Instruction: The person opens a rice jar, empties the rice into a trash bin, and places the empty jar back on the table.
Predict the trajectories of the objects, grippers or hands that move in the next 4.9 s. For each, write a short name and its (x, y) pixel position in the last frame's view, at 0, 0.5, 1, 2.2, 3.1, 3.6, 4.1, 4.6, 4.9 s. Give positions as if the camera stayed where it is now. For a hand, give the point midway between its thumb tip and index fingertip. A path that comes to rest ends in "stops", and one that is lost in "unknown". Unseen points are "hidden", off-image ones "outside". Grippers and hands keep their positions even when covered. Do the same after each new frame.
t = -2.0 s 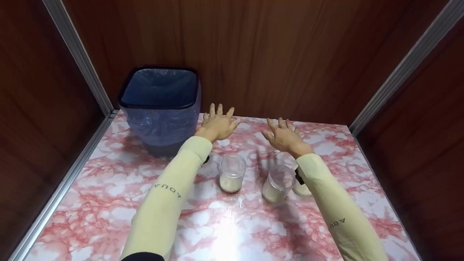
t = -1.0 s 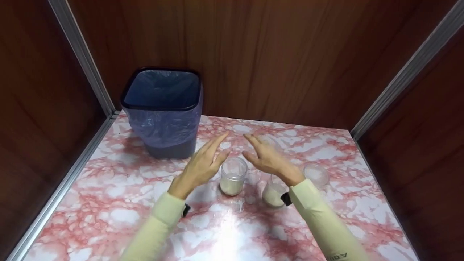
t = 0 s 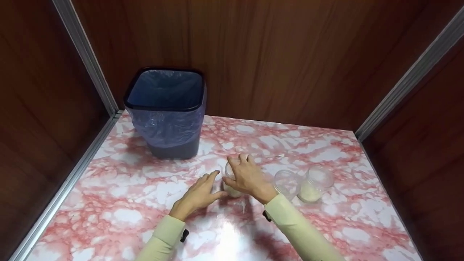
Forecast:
clear plastic jar: (233, 180) (231, 178) (233, 176) (231, 174) (239, 179) (238, 189) (238, 178) (237, 179) (232, 169)
clear plastic lid: (236, 169) (237, 168) (238, 166) (237, 166) (247, 171) (246, 183) (247, 171) (243, 172) (256, 162)
left hand: (226, 179) (234, 175) (239, 173) (235, 170) (245, 176) (245, 185) (245, 176) (243, 177) (236, 168)
right hand: (229, 166) (231, 163) (230, 161) (238, 153) (239, 157) (237, 178) (241, 159) (238, 165) (253, 157)

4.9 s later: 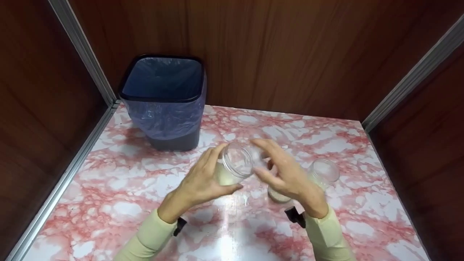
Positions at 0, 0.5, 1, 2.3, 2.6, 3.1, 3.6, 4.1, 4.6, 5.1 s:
clear plastic jar: (233, 165) (212, 145) (180, 121) (131, 80) (131, 73) (132, 67) (131, 70) (133, 73) (134, 73) (137, 75)
clear plastic lid: (259, 157) (306, 149) (344, 156) (344, 202) (343, 202) (343, 204) hidden hidden hidden hidden
left hand: (238, 163) (216, 144) (188, 119) (141, 76) (140, 70) (140, 62) (140, 67) (143, 70) (144, 73) (145, 74)
right hand: (256, 152) (307, 141) (345, 144) (344, 185) (341, 187) (339, 190) stops

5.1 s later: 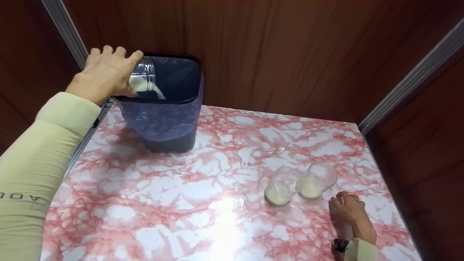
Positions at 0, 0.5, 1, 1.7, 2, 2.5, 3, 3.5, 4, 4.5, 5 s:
clear plastic jar: (131, 75) (133, 73) (134, 71) (134, 70) (135, 70) (132, 68) (141, 72) (140, 73) (138, 71) (142, 73) (149, 72)
left hand: (140, 74) (141, 73) (142, 71) (140, 69) (142, 68) (155, 70) (165, 80) (164, 84) (161, 81) (160, 74) (161, 71)

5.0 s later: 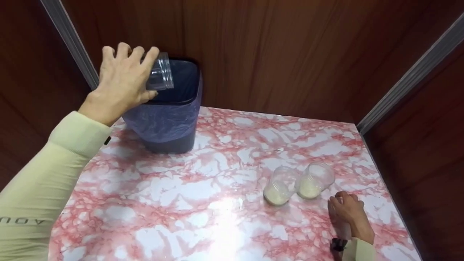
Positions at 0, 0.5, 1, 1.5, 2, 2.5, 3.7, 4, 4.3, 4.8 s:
clear plastic jar: (148, 73) (163, 78) (184, 107) (197, 135) (199, 147) (199, 157) (199, 166) stops
clear plastic jar: (280, 186) (280, 186) (280, 186) (280, 186) (280, 186) (280, 186) (277, 189) (271, 187) (266, 186) (259, 188)
clear plastic lid: (284, 178) (284, 178) (284, 178) (284, 178) (284, 178) (284, 178) (284, 179) (281, 177) (279, 176) (271, 179)
left hand: (159, 72) (171, 79) (189, 108) (201, 134) (203, 144) (202, 154) (198, 159) (204, 155) (230, 173) (259, 191)
right hand: (337, 194) (341, 191) (354, 183) (350, 168) (318, 168) (289, 167) (277, 172) (274, 170) (271, 171) (262, 174)

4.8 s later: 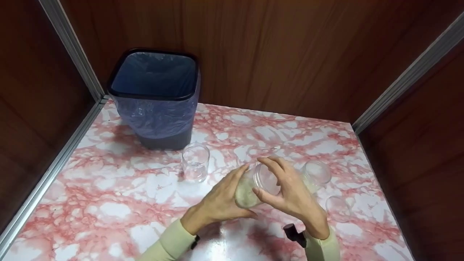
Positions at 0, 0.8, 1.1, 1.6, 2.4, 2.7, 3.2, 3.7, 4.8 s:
clear plastic jar: (256, 186) (251, 189) (249, 192) (246, 195) (246, 197) (248, 191) (247, 196) (247, 191) (238, 177)
clear plastic lid: (268, 177) (265, 181) (262, 184) (259, 188) (259, 189) (262, 183) (262, 188) (265, 183) (283, 175)
left hand: (256, 188) (257, 188) (255, 189) (252, 194) (250, 195) (250, 190) (252, 194) (247, 190) (239, 177)
right hand: (260, 172) (257, 169) (254, 175) (251, 185) (253, 189) (259, 171) (255, 179) (260, 168) (276, 170)

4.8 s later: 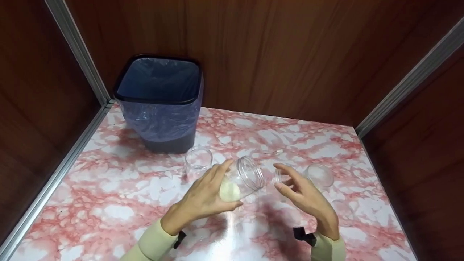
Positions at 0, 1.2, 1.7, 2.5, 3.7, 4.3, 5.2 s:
clear plastic jar: (240, 180) (174, 112) (154, 93) (142, 78) stops
clear plastic lid: (285, 178) (297, 201) (302, 205) (308, 211) stops
left hand: (241, 180) (177, 114) (157, 94) (143, 77) stops
right hand: (278, 173) (295, 194) (299, 193) (303, 199) (304, 197) (306, 191) (309, 183)

